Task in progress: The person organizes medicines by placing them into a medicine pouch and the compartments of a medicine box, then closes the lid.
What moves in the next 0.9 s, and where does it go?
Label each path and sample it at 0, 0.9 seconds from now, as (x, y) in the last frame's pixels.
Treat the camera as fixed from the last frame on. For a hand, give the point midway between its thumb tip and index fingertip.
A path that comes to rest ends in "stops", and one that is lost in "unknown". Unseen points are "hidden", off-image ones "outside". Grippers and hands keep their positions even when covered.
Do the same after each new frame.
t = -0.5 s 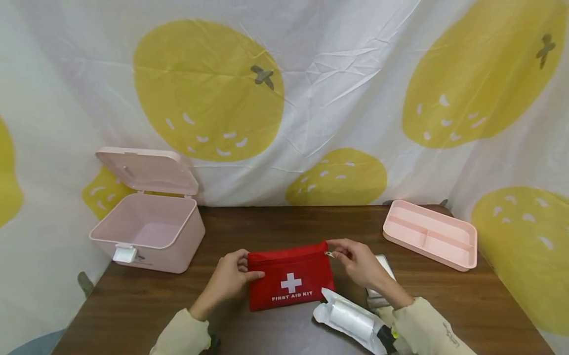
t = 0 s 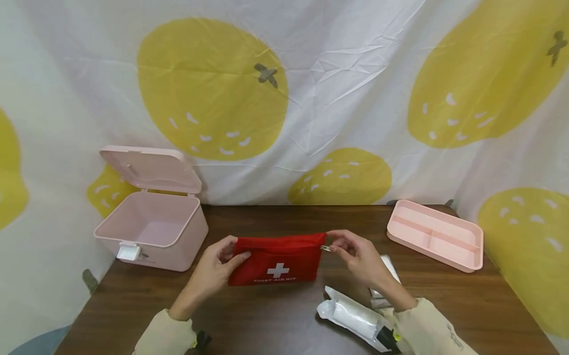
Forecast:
red first aid pouch: (276, 260) (169, 222)
left hand: (256, 248) (144, 214)
right hand: (329, 239) (337, 250)

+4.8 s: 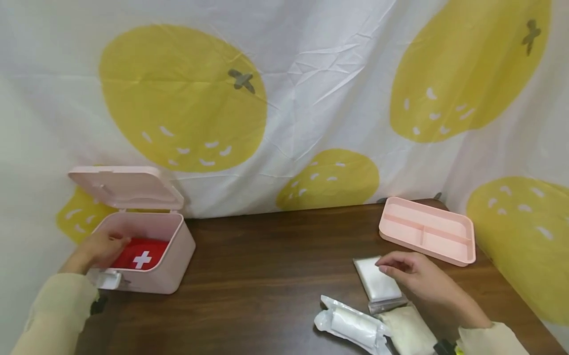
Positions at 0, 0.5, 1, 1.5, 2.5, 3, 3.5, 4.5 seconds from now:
pink divided tray: (427, 231) (427, 231) (427, 231) (427, 232) (405, 232) (353, 239) (305, 265) (264, 298)
left hand: (139, 235) (137, 231) (138, 237) (168, 251) (237, 265) (264, 265) (263, 265) (230, 283)
right hand: (376, 264) (419, 242) (461, 240) (466, 248) (446, 247) (398, 247) (355, 264) (338, 282)

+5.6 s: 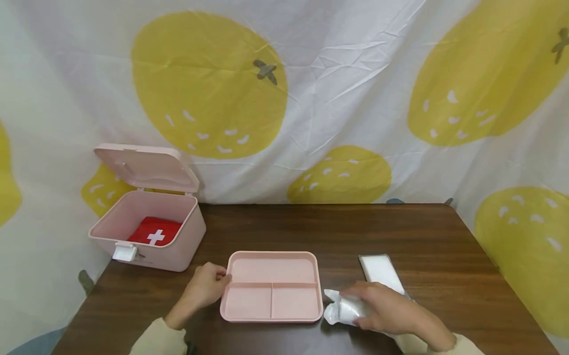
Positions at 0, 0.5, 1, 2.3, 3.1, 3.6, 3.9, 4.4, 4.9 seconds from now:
pink divided tray: (271, 285) (279, 288) (286, 291) stops
wrapped white bandage roll: (354, 311) (319, 280) (284, 266) (268, 275) (262, 278) stops
flat white gauze packet: (381, 274) (381, 274) (381, 274) (381, 274) (381, 274) (381, 274) (377, 278) (371, 278) (337, 271)
left hand: (238, 274) (243, 275) (250, 278) (253, 274) stops
right hand: (346, 300) (316, 273) (285, 260) (270, 268) (318, 247) (372, 255) (371, 260) (370, 258) (343, 253)

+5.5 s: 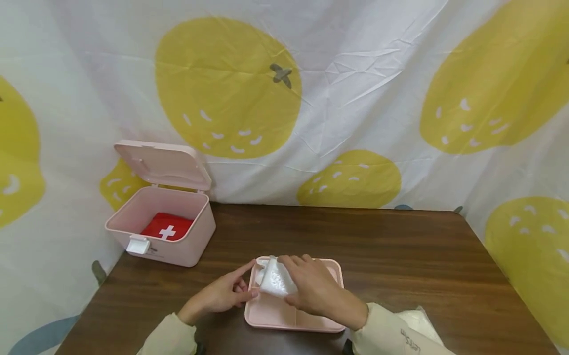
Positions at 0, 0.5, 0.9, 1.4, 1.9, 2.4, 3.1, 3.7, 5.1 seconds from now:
flat white gauze packet: (279, 281) (265, 298) (266, 301) (267, 305) (270, 306) stops
packet of cream gloves: (418, 324) (418, 324) (418, 324) (418, 324) (418, 324) (418, 324) (418, 324) (418, 324) (406, 321)
right hand: (287, 273) (270, 292) (273, 297) (276, 300) (282, 298) (291, 308) (295, 297) (357, 285) (394, 309)

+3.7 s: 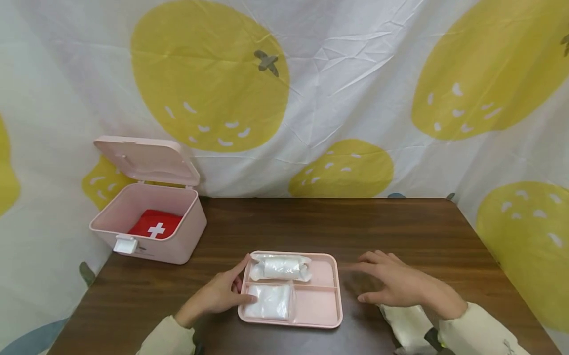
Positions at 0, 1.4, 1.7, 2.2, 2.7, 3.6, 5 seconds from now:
packet of cream gloves: (408, 323) (398, 314) (384, 301) (350, 283) (308, 289) (310, 302) (312, 304)
right hand: (351, 277) (387, 299) (379, 292) (346, 276) (308, 281) (308, 298) (316, 282)

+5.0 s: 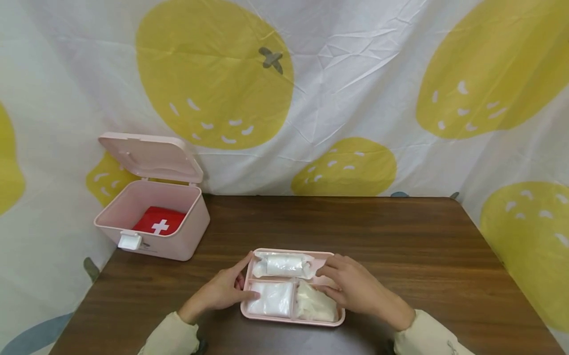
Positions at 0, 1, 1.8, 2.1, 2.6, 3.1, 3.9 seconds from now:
pink divided tray: (293, 285) (293, 285) (287, 277) (279, 269) (272, 260) (263, 251) hidden
wrapped white bandage roll: (284, 265) (283, 266) (277, 256) (271, 248) (264, 236) (256, 227) hidden
flat white gauze packet: (271, 299) (272, 299) (264, 290) (254, 282) (244, 270) (236, 261) hidden
packet of cream gloves: (316, 302) (316, 302) (310, 295) (302, 289) (293, 280) (285, 271) hidden
left hand: (261, 267) (258, 279) (250, 270) (243, 258) (233, 243) (222, 237) unknown
right hand: (318, 280) (339, 273) (335, 268) (329, 262) (321, 257) (314, 249) unknown

